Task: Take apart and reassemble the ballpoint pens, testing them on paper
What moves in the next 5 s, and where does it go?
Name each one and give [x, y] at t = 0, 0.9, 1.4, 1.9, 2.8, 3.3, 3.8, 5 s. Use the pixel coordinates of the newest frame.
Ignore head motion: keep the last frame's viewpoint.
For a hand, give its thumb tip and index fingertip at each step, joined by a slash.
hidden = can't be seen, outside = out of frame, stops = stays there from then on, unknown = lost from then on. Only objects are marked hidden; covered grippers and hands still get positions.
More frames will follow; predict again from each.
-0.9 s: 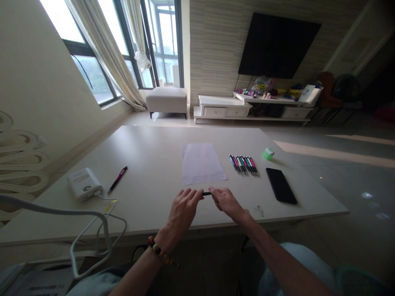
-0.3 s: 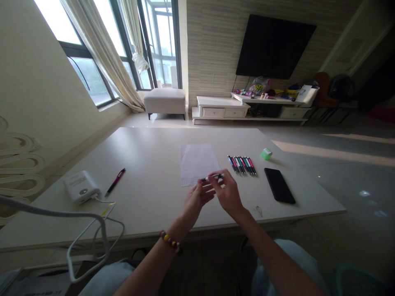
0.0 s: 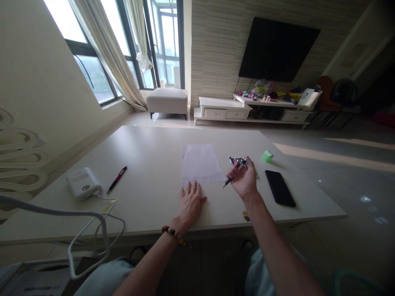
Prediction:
white ballpoint pen with black grip: [233, 174] [199, 173] [205, 177] [203, 177] [228, 162] [228, 164] stops
pink ballpoint pen (barrel): [120, 175] [120, 175] [120, 175] [120, 175] [120, 175] [122, 173] [144, 166] [206, 194]
black pen grip and tip section: [112, 187] [112, 187] [112, 187] [112, 187] [112, 187] hidden hidden [209, 195]
left hand: [204, 197]/[200, 184] [208, 208]/[202, 193] [208, 209]/[202, 194] [208, 209]/[202, 194] [196, 198]/[193, 184] [131, 179]/[126, 181] [150, 170]/[150, 171] [201, 195]/[204, 201]
right hand: [243, 158]/[238, 166] [197, 168]/[196, 172] [200, 177]/[197, 181] [198, 179]/[197, 183] [228, 167]/[229, 155] [228, 166]/[230, 163] [214, 169]/[214, 174] [211, 192]/[213, 205]

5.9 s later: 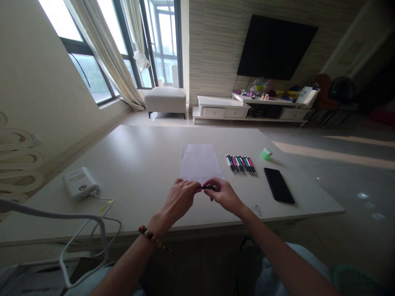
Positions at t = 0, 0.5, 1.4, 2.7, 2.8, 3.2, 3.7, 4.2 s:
pink ballpoint pen (barrel): [200, 188] [201, 188] [200, 191] [202, 198] [203, 198] [197, 201] [204, 199] [202, 202]
black pen grip and tip section: [209, 187] [209, 186] [217, 172] [210, 195] stops
thin pen ink refill: hidden hidden [209, 182] [208, 188] [208, 188] [203, 186] [211, 182] [214, 191]
left hand: [201, 188]/[202, 190] [201, 189]/[202, 192] [205, 186]/[209, 188] [209, 191]/[208, 201] [210, 193]/[208, 202] [204, 193]/[202, 203] [210, 194]/[210, 202] [202, 186]/[203, 189]
right hand: [204, 188]/[204, 188] [204, 188]/[205, 188] [214, 179]/[214, 172] [209, 182]/[207, 184] [211, 178]/[210, 181] [214, 188]/[220, 194] [213, 179]/[213, 184] [213, 184]/[217, 193]

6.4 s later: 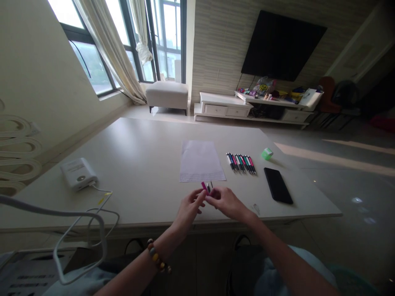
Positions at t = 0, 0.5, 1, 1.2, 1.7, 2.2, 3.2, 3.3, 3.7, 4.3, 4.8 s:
pink ballpoint pen (barrel): [205, 188] [189, 193] [196, 194] [199, 194] [200, 196] [192, 193] [191, 191] [191, 190] [194, 192] [197, 194] [183, 188]
thin pen ink refill: [212, 184] [214, 186] [218, 177] [216, 173] [210, 180] [193, 181] [192, 177] [192, 178] [197, 179] [202, 180] [182, 175]
left hand: [206, 192]/[207, 194] [194, 186]/[196, 189] [203, 194]/[206, 196] [206, 195]/[208, 198] [208, 197]/[209, 198] [200, 192]/[203, 191] [198, 189]/[200, 189] [198, 189]/[200, 188] [201, 191]/[203, 190] [204, 193]/[207, 193] [191, 185]/[194, 185]
right hand: [206, 197]/[209, 201] [215, 191]/[217, 193] [218, 180]/[218, 184] [218, 172]/[216, 177] [210, 180]/[209, 183] [214, 194]/[211, 185] [209, 190]/[207, 189] [208, 187]/[207, 187] [212, 170]/[212, 168] [207, 174]/[206, 172] [199, 184]/[205, 189]

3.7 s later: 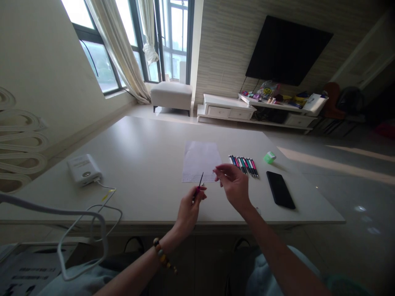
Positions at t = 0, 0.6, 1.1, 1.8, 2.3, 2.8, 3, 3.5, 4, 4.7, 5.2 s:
pink ballpoint pen (barrel): [197, 192] [199, 195] [186, 187] [195, 191] [195, 188] [199, 189] [200, 190] [203, 190] [205, 188] stops
black pen grip and tip section: [211, 192] [211, 192] [211, 192] [208, 165] [204, 181] [207, 187] [208, 188] [209, 189] stops
thin pen ink refill: [201, 179] [205, 181] [187, 175] [200, 179] hidden hidden hidden hidden hidden hidden hidden
left hand: [204, 192]/[206, 191] [206, 194]/[209, 193] [194, 185]/[196, 185] [201, 190]/[204, 191] [199, 190]/[201, 192] [200, 193]/[202, 192] [200, 193]/[203, 193] [204, 191]/[205, 190] [207, 191]/[207, 189] [206, 189]/[205, 187] [208, 190]/[207, 193]
right hand: [216, 171]/[216, 169] [211, 175]/[209, 173] [201, 184]/[207, 190] [209, 163]/[208, 166] [204, 182]/[204, 184] [210, 187]/[212, 195] [208, 189]/[216, 207] [214, 184]/[218, 201] [215, 181]/[218, 201] [218, 181]/[222, 198] [219, 186]/[217, 192]

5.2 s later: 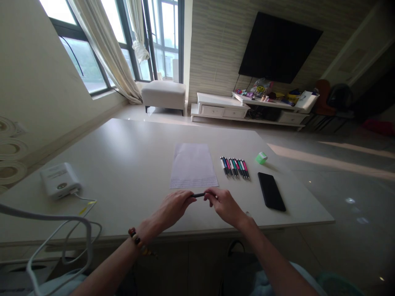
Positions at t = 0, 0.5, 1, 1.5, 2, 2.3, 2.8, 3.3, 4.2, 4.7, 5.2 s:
pink ballpoint pen (barrel): [193, 197] [189, 194] [188, 194] [186, 197] [186, 198] [182, 197] [217, 175] [223, 179] [204, 182] stops
black pen grip and tip section: [200, 195] [197, 192] [197, 194] [195, 197] [194, 198] [172, 182] [212, 185] [216, 189] [195, 182] [197, 189] [196, 189]
white sheet of paper: [193, 165] [193, 165] [193, 165] [193, 165] [193, 165] [193, 165] [191, 167] [192, 175] [170, 187] stops
left hand: [195, 199]/[194, 202] [193, 197]/[190, 198] [193, 199]/[190, 199] [191, 201]/[189, 201] [189, 202]/[188, 202] [182, 187]/[184, 191] [194, 206]/[194, 192] [198, 217]/[194, 199] [188, 221]/[199, 205] stops
right hand: [206, 194]/[205, 201] [205, 190]/[207, 205] [202, 191]/[207, 207] [199, 193]/[204, 209] [197, 190]/[202, 206] [192, 200]/[189, 188] [225, 163]/[222, 167] [234, 161]/[229, 174] [191, 180]/[191, 184] [195, 186]/[193, 191] [195, 187]/[193, 192]

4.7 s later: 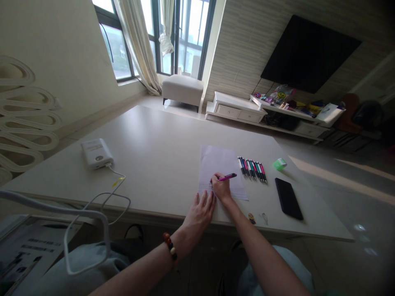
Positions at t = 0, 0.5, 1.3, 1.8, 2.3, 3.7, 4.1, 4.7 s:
pink ballpoint pen (barrel): [226, 178] [225, 176] [248, 165] [255, 159] [245, 162] stops
black pen grip and tip section: [215, 182] [214, 181] [243, 183] [245, 176] hidden [247, 173] stops
left hand: [207, 209]/[218, 197] [207, 209]/[216, 197] [211, 195]/[204, 176] [213, 198]/[211, 180] [203, 208]/[207, 188] [207, 186]/[202, 171] [211, 246]/[210, 254] [198, 267]/[196, 274]
right hand: [215, 178]/[212, 182] [214, 179]/[212, 183] [239, 170]/[244, 153] [245, 162]/[250, 149] [240, 167]/[246, 156] [226, 207]/[227, 209] [219, 253]/[219, 251] [206, 281]/[210, 281]

